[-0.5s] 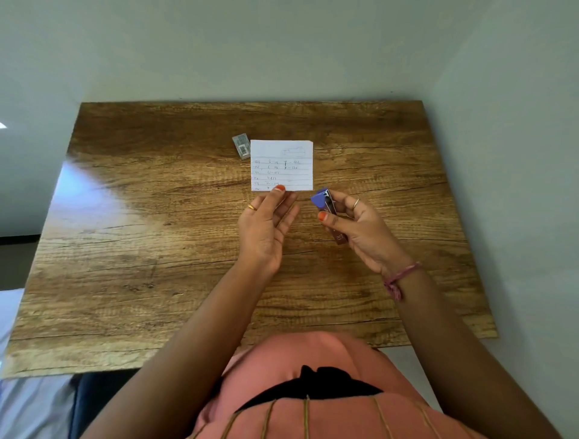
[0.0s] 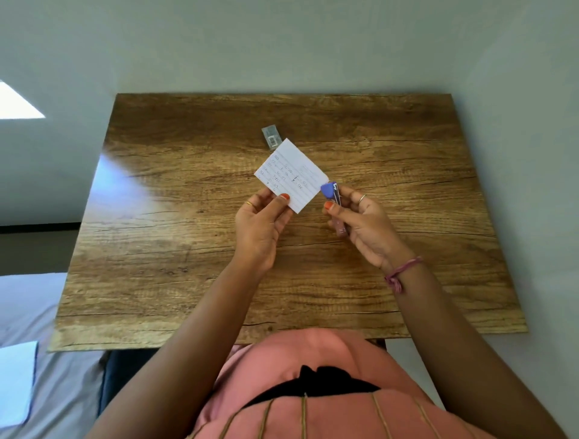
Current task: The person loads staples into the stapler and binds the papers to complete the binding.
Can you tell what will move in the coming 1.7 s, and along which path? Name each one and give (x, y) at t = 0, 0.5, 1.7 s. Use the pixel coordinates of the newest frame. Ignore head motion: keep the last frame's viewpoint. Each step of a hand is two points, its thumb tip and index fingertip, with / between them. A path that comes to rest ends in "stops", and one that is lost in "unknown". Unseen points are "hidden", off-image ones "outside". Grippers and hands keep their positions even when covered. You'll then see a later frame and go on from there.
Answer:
small white handwritten papers: (291, 175) (238, 169) (219, 148)
blue and silver stapler: (336, 206) (309, 193) (311, 184)
left hand: (286, 197)/(283, 185) (226, 184)/(224, 172) (248, 185)/(238, 163)
right hand: (324, 205)/(328, 186) (299, 191)/(303, 178) (301, 178)/(312, 169)

